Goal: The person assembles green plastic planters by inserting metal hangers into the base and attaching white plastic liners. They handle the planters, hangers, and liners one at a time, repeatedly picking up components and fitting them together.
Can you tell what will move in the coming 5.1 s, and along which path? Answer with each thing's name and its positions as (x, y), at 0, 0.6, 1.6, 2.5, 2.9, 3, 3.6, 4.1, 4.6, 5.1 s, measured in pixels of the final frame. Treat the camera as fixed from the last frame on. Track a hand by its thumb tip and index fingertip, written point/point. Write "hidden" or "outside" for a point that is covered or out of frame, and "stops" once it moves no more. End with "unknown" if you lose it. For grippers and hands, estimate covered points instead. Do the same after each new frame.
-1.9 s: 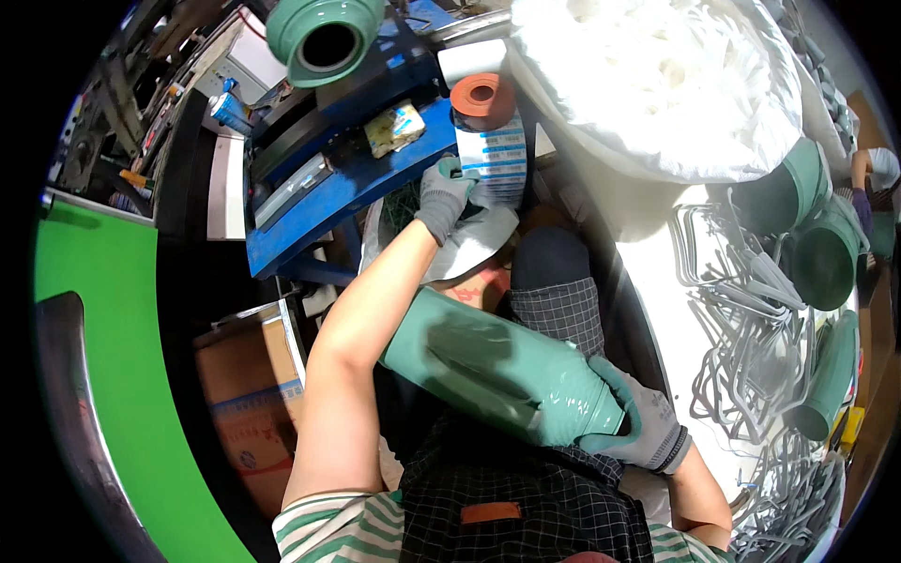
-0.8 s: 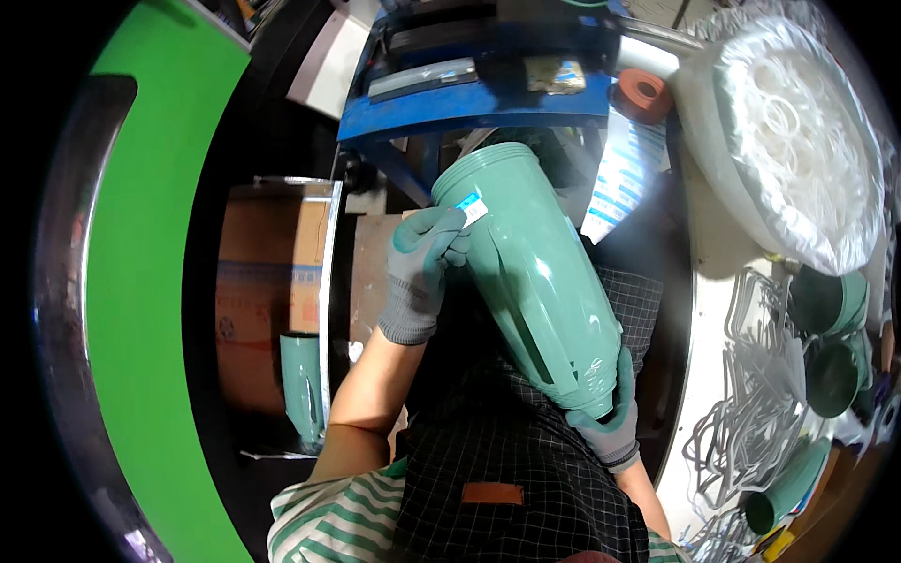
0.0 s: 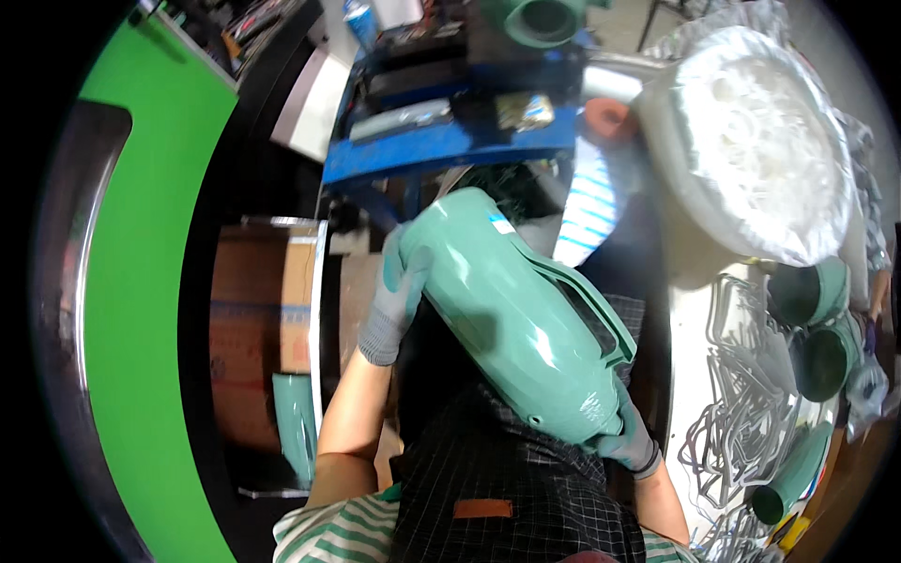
green plastic jug shell: (514, 317) (637, 297) outside (413, 4) stops
green plastic jug shell: (539, 18) (561, 27) (475, 360) (537, 376) (619, 408) (619, 408) (579, 365) (563, 380) (520, 386) (526, 410)
gray U-shaped handle: hidden hidden hidden hidden (677, 275) (527, 412) (439, 145) (528, 200) (537, 233) (493, 249)
left hand: (432, 252)/(418, 229) (555, 161)/(547, 127) (469, 394)/(464, 381) (476, 399)/(473, 393) (459, 329)/(411, 248) (462, 325)/(435, 255) (432, 269)/(446, 257) (500, 281)/(515, 299) (468, 329)/(473, 338) (420, 307)/(436, 345)
right hand: (584, 449)/(610, 365) (655, 433)/(688, 366) outside (711, 318)/(719, 318) (648, 388)/(679, 369) (583, 405)/(619, 368) (557, 426)/(594, 338) (577, 440)/(672, 334) (527, 438)/(565, 334) (556, 323)/(546, 296)

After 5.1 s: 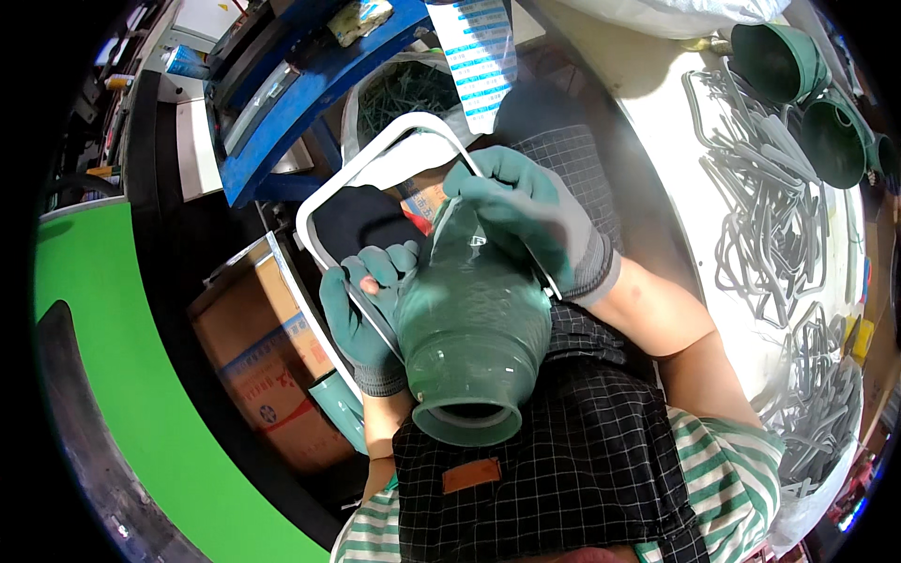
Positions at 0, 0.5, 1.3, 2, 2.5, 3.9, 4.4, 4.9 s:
green plastic jug shell: (472, 324) (480, 324) (513, 258) (880, 224) (854, 245) stops
green plastic jug shell: (339, 408) (339, 408) (339, 408) (339, 408) (339, 408) (307, 203) (443, 230) (438, 245)
gray U-shaped handle: (359, 166) (354, 191) (433, 106) hidden hidden hidden hidden hidden
left hand: (334, 266)/(369, 293) (356, 288)/(387, 319) (428, 183)/(428, 172) (408, 218)/(402, 200) (441, 224)/(437, 210) (304, 353)/(293, 323) (413, 275)/(382, 218) (456, 297)/(452, 275)
right hand: (469, 201)/(448, 177) (467, 222)/(453, 187) (532, 327)/(528, 211) (862, 272)/(848, 261) (801, 184)/(835, 193) (385, 303)/(377, 212) (511, 279)/(523, 203) (437, 302)/(422, 229)

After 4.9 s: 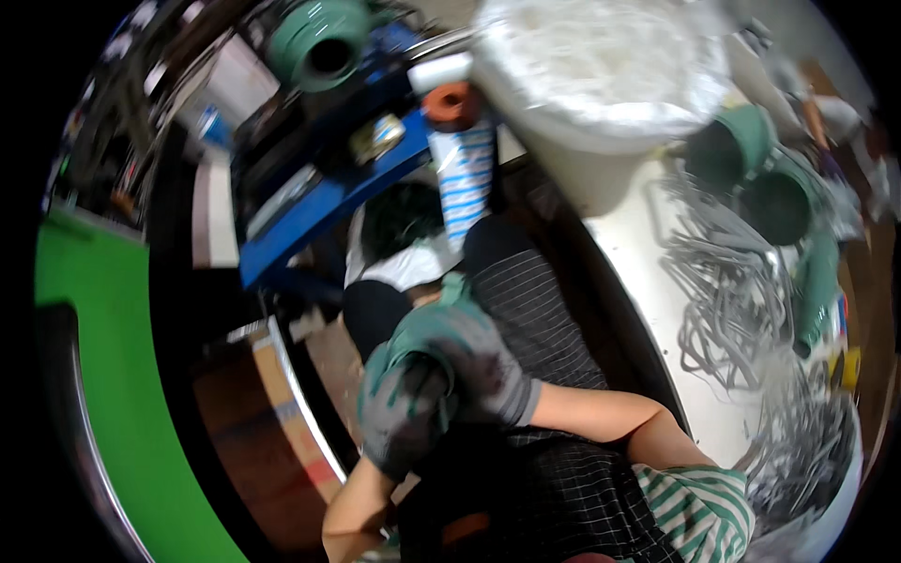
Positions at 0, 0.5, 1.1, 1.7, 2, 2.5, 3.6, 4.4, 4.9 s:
green plastic jug shell: (429, 352) (422, 358) (412, 299) (443, 345) (455, 338) (431, 347) (438, 323) (444, 343) (444, 343)
left hand: (446, 395)/(444, 376) (454, 398)/(440, 373) (463, 346)/(394, 305) (467, 367)/(406, 316) (474, 362)/(428, 315) (445, 365)/(426, 346) (410, 340)/(413, 326) (449, 197)/(430, 172) (444, 189)/(440, 184)
right hand: (430, 400)/(419, 338) (425, 384)/(412, 335) (425, 348)/(401, 279) (527, 37)/(535, 30) (558, 43)/(560, 39) (440, 372)/(425, 343) (450, 380)/(424, 355) (487, 177)/(478, 169) (499, 191)/(496, 182)

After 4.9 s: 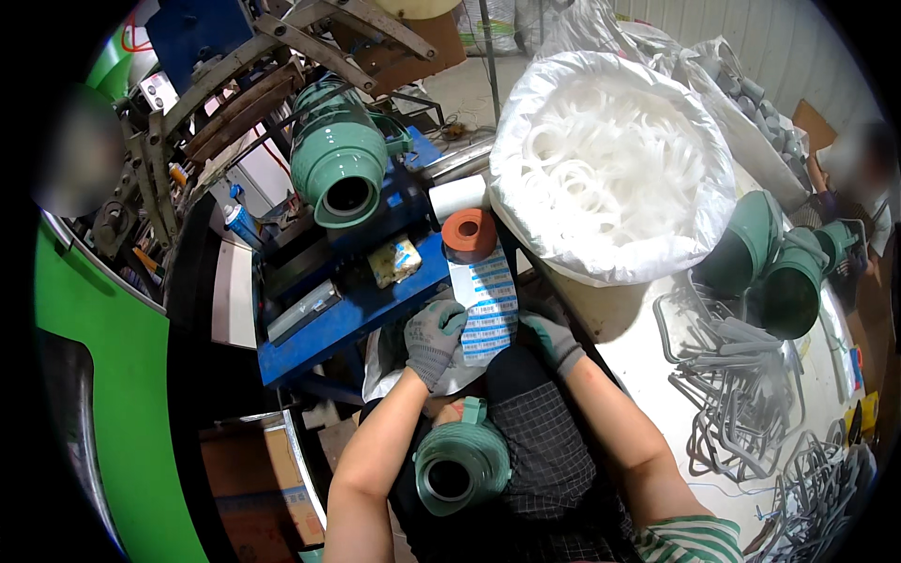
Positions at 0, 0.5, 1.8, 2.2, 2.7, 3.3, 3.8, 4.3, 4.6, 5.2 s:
green plastic jug shell: (338, 158) (338, 158) (338, 158) (338, 158) (348, 206) (344, 233) (413, 520) (415, 526) (457, 491) (472, 458)
green plastic jug shell: (462, 462) (462, 462) (469, 450) (512, 438) (631, 286) (556, 229) (447, 235) (348, 153) (250, 214) (250, 214)
small blue and white sticker: hidden (461, 419) (400, 430) hidden hidden hidden hidden hidden hidden hidden
left hand: (466, 317)/(463, 311) (458, 429)/(454, 426) (386, 442)/(373, 435) (424, 406)/(404, 381) (428, 319)/(397, 292) (443, 336)/(457, 324) (477, 542)/(470, 510) (480, 545)/(459, 508) (444, 510)/(442, 491) (442, 501)/(410, 431)
right hand: (519, 315)/(517, 304) (576, 464)/(545, 490) (548, 537)/(573, 452) (608, 523)/(602, 439) (715, 442)/(707, 376) (713, 312)/(648, 294) (596, 269)/(556, 243) (363, 141)/(342, 145) (396, 165)/(363, 192) (578, 473)/(584, 472)

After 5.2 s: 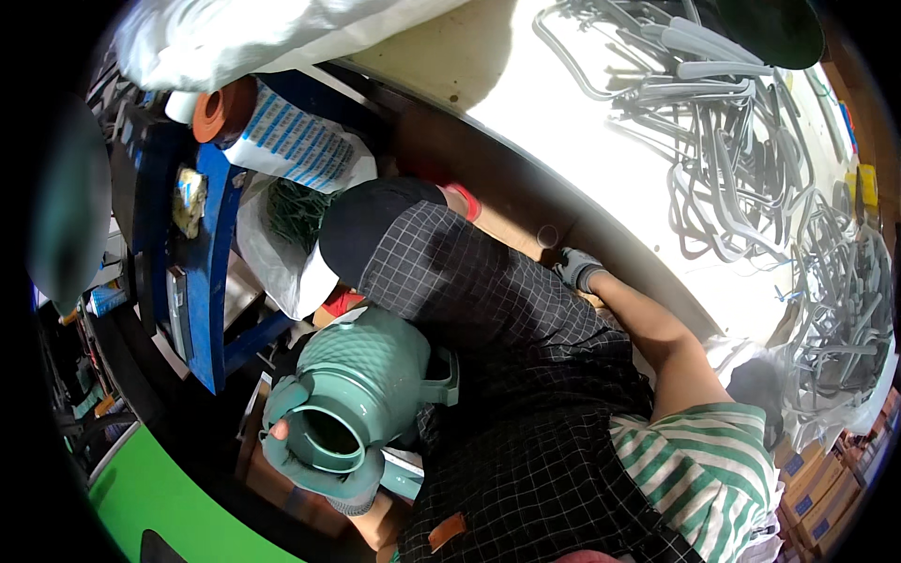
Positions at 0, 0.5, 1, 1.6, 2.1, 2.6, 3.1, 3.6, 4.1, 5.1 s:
green plastic jug shell: (359, 383) (374, 345) (365, 401) (341, 440) (354, 442) (339, 415) (361, 412) (366, 400) (383, 457) (414, 451)
gray U-shaped handle: hidden hidden hidden hidden hidden hidden hidden hidden (493, 116) (228, 353)
white plastic ring: (548, 235) hidden hidden hidden (328, 438) (339, 433) (350, 428) (361, 423) (423, 498) (476, 496)
left hand: (368, 444)/(268, 412) (383, 368)/(289, 342) (355, 402)/(291, 369) (364, 398)/(252, 450) (370, 416)/(336, 421) (336, 412)/(302, 387) (354, 399)/(344, 378) (402, 413)/(309, 398) (339, 453)/(269, 411) (329, 407)/(317, 376)
right hand: (548, 262)/(555, 255) (521, 259)/(521, 252) (511, 235)/(511, 224) (279, 217)/(264, 161) (382, 446)/(343, 420) (372, 408)/(345, 399) (412, 414)/(375, 407) (526, 181)/(527, 132) (589, 181)/(556, 140) (417, 446)/(400, 421)

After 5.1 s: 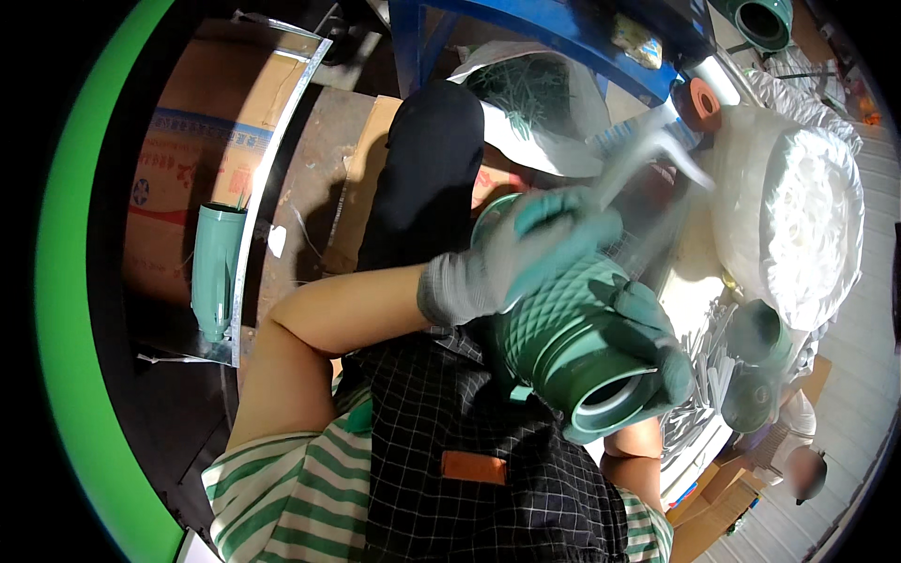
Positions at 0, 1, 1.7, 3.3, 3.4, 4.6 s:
green plastic jug shell: (566, 324) (617, 367) (709, 427) (770, 520) stops
green plastic jug shell: (215, 270) (215, 270) hidden (200, 265) (201, 263) (559, 208)
gray U-shaped handle: (655, 141) (627, 177) (604, 254) hidden hidden hidden
white plastic ring: (611, 400) (512, 407) hidden hidden hidden hidden
left hand: (559, 215)/(585, 203) (524, 396)/(547, 361) (379, 92)/(453, 26) (239, 271)/(224, 276) (239, 267)/(223, 270) (583, 298)/(600, 207)
right hand: (617, 334)/(604, 306) (614, 284)/(605, 242) (663, 321)/(642, 284) (519, 281)/(529, 251) (521, 279)/(531, 248) (633, 183)/(585, 171)

